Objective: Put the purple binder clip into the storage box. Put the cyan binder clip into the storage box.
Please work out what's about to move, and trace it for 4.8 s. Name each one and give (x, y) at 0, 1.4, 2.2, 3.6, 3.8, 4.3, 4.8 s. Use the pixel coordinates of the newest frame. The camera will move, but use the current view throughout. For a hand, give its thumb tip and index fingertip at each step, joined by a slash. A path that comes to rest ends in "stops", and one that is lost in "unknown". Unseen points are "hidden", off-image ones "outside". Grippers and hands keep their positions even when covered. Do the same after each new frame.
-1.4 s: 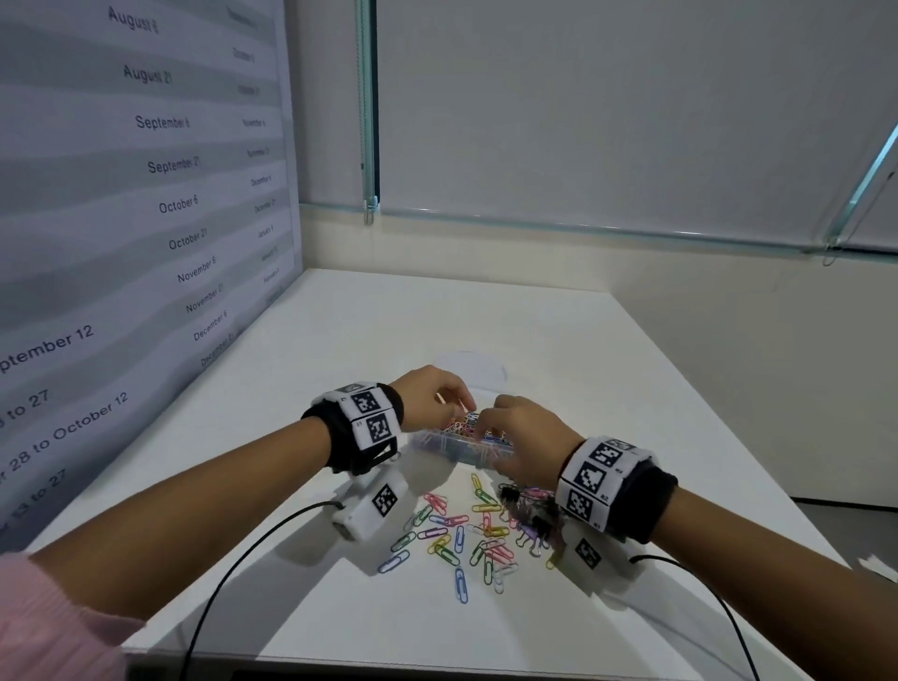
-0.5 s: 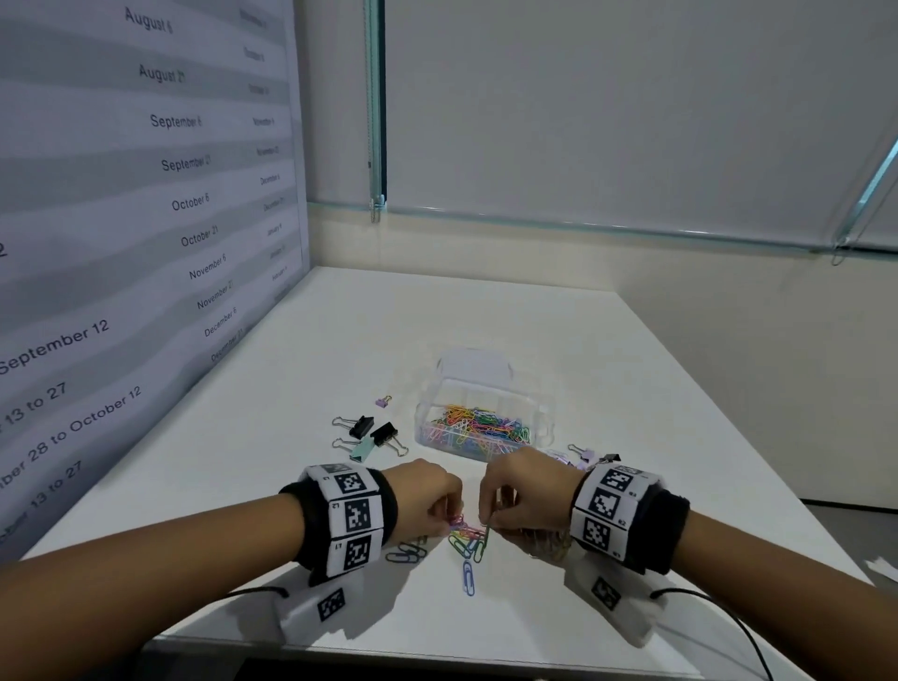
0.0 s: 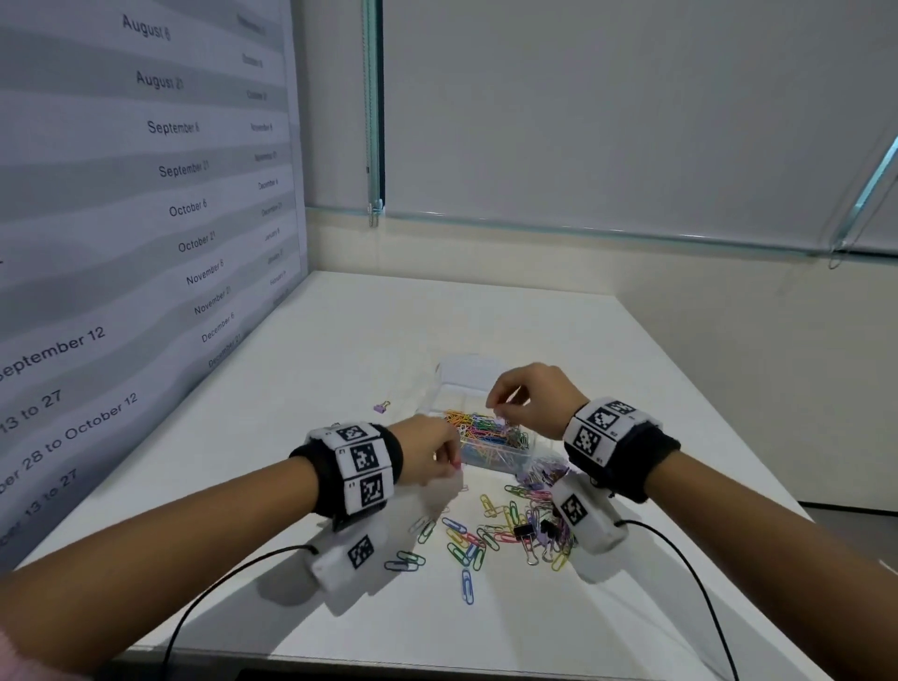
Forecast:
left hand: (458, 464)/(458, 463) (532, 520)/(536, 513) (525, 514)/(531, 502) (441, 548)/(450, 492) (445, 572)/(447, 495) (468, 554)/(464, 518) (462, 461)/(468, 457)
right hand: (497, 410)/(488, 409) (567, 504)/(563, 495) (553, 541)/(556, 528) (473, 527)/(459, 493) (485, 581)/(470, 492) (484, 526)/(483, 513) (512, 416)/(503, 411)

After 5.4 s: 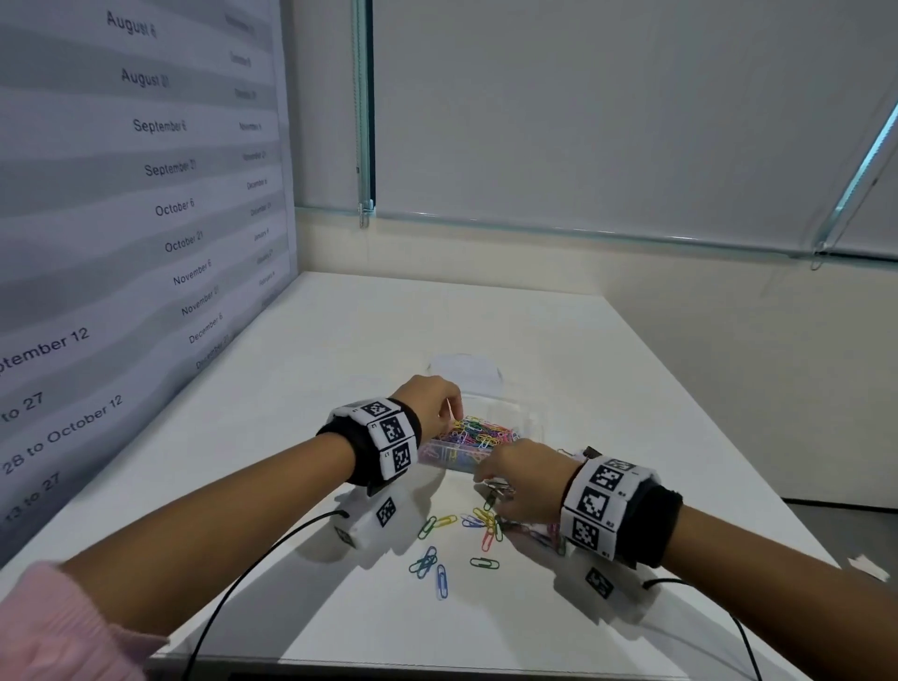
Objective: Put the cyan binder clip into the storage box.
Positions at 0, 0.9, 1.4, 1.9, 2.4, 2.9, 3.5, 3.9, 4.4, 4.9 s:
small black binder clip: (535, 527) (535, 527) (535, 527) (535, 527) (535, 527) (535, 527) (535, 527) (535, 524) (586, 498) hidden
blue paper clip: (441, 581) (441, 581) (441, 581) (441, 581) (441, 581) (441, 581) (441, 581) (441, 581) (472, 561) hidden
left hand: (441, 415)/(457, 419) (446, 566)/(458, 519) (482, 575)/(461, 513) (464, 539)/(462, 525) (455, 534)/(455, 523) (446, 470)/(452, 471) (448, 419)/(462, 417) (413, 578)/(445, 505) (475, 576)/(489, 521) (482, 536)/(490, 516)
right hand: (488, 494)/(479, 487) (500, 548)/(472, 509) (489, 517)/(486, 514) (489, 442)/(485, 428) (482, 560)/(464, 527) (494, 494)/(483, 493) (510, 514)/(503, 498) (534, 534)/(518, 520) (592, 497)/(596, 493) (528, 548)/(515, 499)

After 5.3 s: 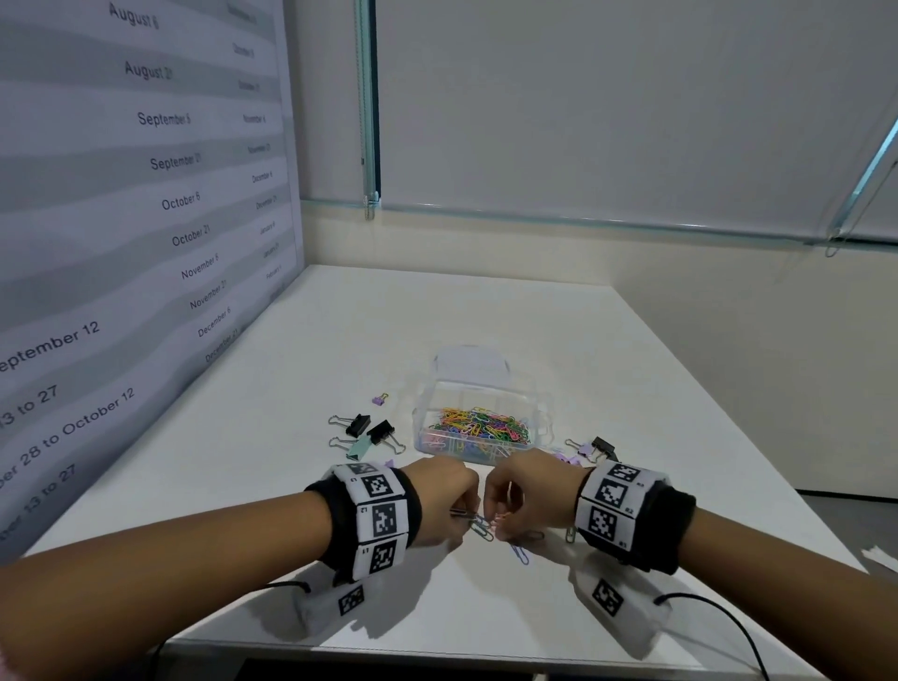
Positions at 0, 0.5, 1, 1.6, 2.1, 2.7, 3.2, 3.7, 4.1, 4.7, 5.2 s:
left hand: (466, 522)/(471, 507) (462, 471)/(469, 466) (462, 404)/(475, 404) (463, 516)/(487, 511) (478, 493)/(497, 492) (487, 548)/(479, 520) (481, 526)/(478, 515) (465, 495)/(464, 490) (454, 503)/(450, 508) (458, 494)/(465, 495) (454, 391)/(463, 391)
right hand: (493, 533)/(488, 516) (509, 443)/(497, 444) (509, 414)/(497, 419) (529, 493)/(526, 484) (540, 480)/(536, 487) (522, 563)/(501, 522) (544, 541)/(536, 531) (502, 394)/(498, 393) (545, 499)/(534, 491) (578, 527)/(567, 525) (517, 400)/(507, 403)

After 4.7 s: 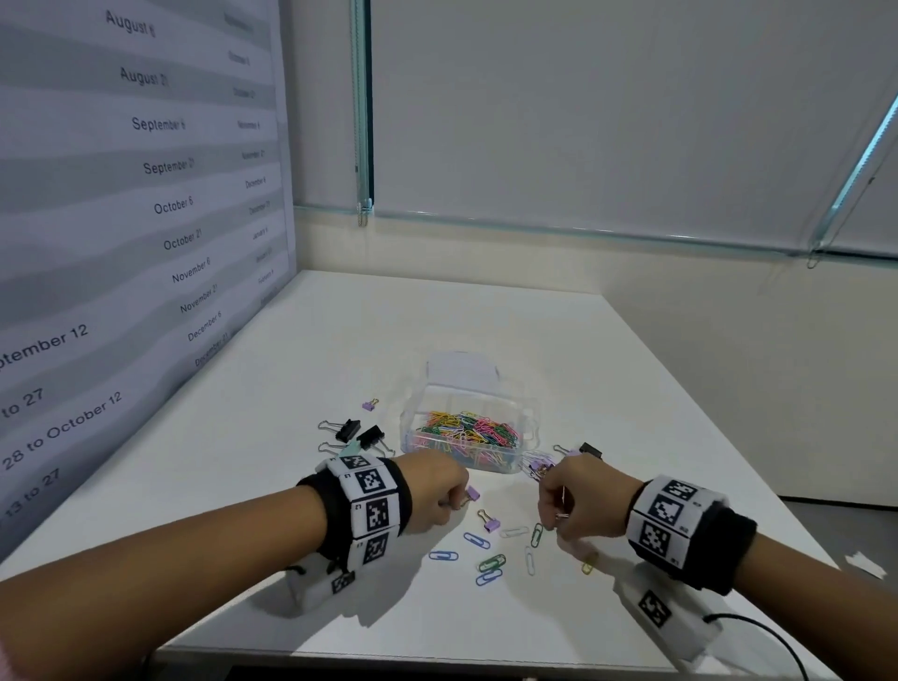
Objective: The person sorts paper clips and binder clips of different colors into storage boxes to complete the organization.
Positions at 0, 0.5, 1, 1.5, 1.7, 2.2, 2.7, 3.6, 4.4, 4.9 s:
blue paper clip: (443, 556) (443, 556) (443, 556) (447, 531) (446, 534) hidden hidden hidden hidden hidden
green paper clip: hidden hidden hidden hidden hidden hidden hidden (548, 575) (551, 579) (520, 567)
left hand: (447, 499)/(454, 500) (444, 396)/(453, 396) (448, 529)/(448, 477) (436, 526)/(448, 524) (438, 521)/(448, 528) (475, 542)/(480, 523) (491, 560)/(492, 543) (455, 480)/(462, 480) (458, 521)/(473, 506) (473, 552)/(476, 541)
right hand: (565, 532)/(554, 529) (506, 405)/(496, 408) (555, 507)/(533, 489) (555, 520)/(547, 512) (544, 519)/(537, 508) (517, 576)/(508, 527) (512, 564)/(508, 546) (515, 522)/(505, 514) (540, 570)/(524, 540) (518, 568)/(515, 552)

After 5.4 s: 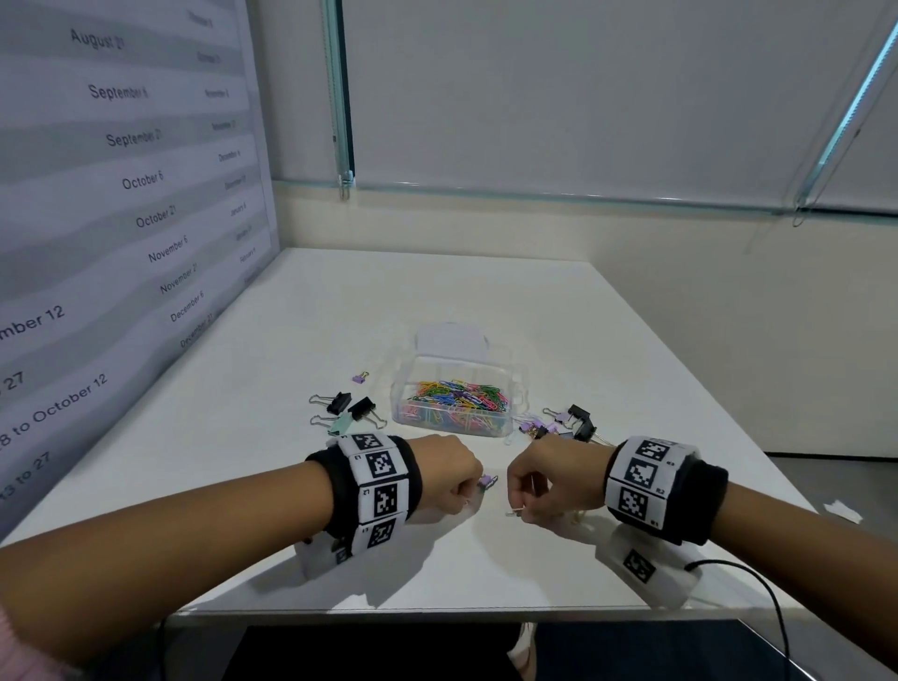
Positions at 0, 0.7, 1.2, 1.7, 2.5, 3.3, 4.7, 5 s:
left hand: (460, 490)/(459, 490) (512, 470)/(508, 469) (511, 488)/(512, 482) (484, 488)/(496, 486) (480, 414)/(482, 408) (502, 452)/(499, 456) (511, 442)/(514, 444) (504, 457)/(513, 452)
right hand: (521, 511)/(517, 508) (583, 518)/(564, 509) (564, 469)/(564, 466) (528, 389)/(525, 383) (550, 456)/(553, 448) (537, 438)/(528, 436) (558, 461)/(555, 454) (560, 413)/(559, 410)

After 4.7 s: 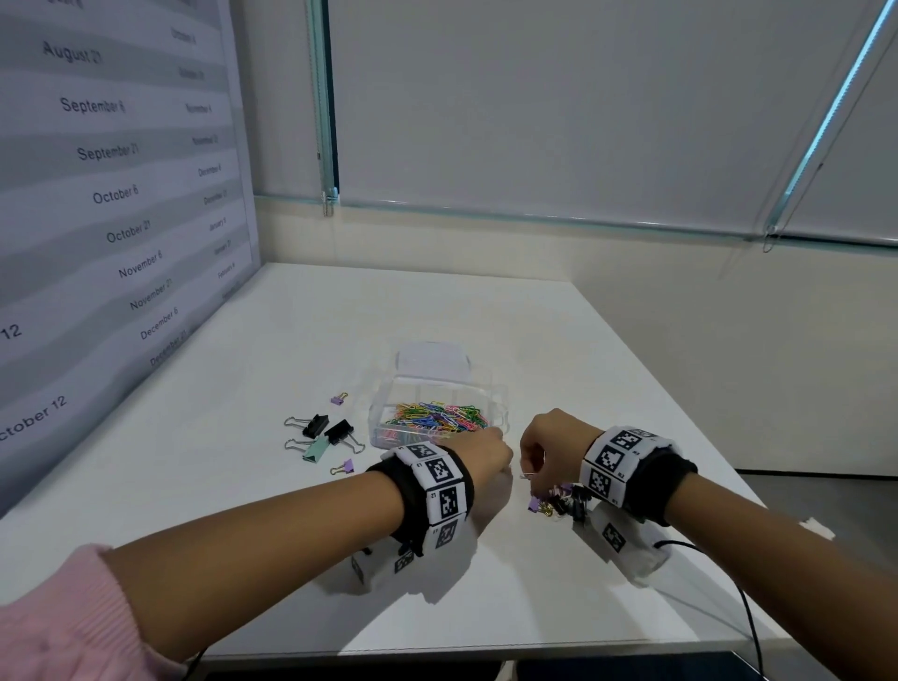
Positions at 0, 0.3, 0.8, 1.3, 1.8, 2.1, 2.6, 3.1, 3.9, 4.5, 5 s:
left hand: (491, 467)/(495, 468) (484, 483)/(493, 477) (467, 473)/(478, 473) (449, 405)/(457, 409) (468, 465)/(478, 463) (447, 466)/(447, 477) (453, 485)/(436, 502) (461, 447)/(457, 442) (436, 418)/(408, 428) (537, 494)/(546, 480) (489, 480)/(506, 479)
right hand: (539, 486)/(536, 479) (540, 437)/(539, 435) (511, 418)/(504, 418) (551, 501)/(536, 490) (553, 482)/(549, 481) (530, 438)/(523, 440) (515, 456)/(508, 453) (525, 482)/(516, 470) (474, 407)/(459, 415) (569, 486)/(561, 481) (600, 492)/(576, 482)

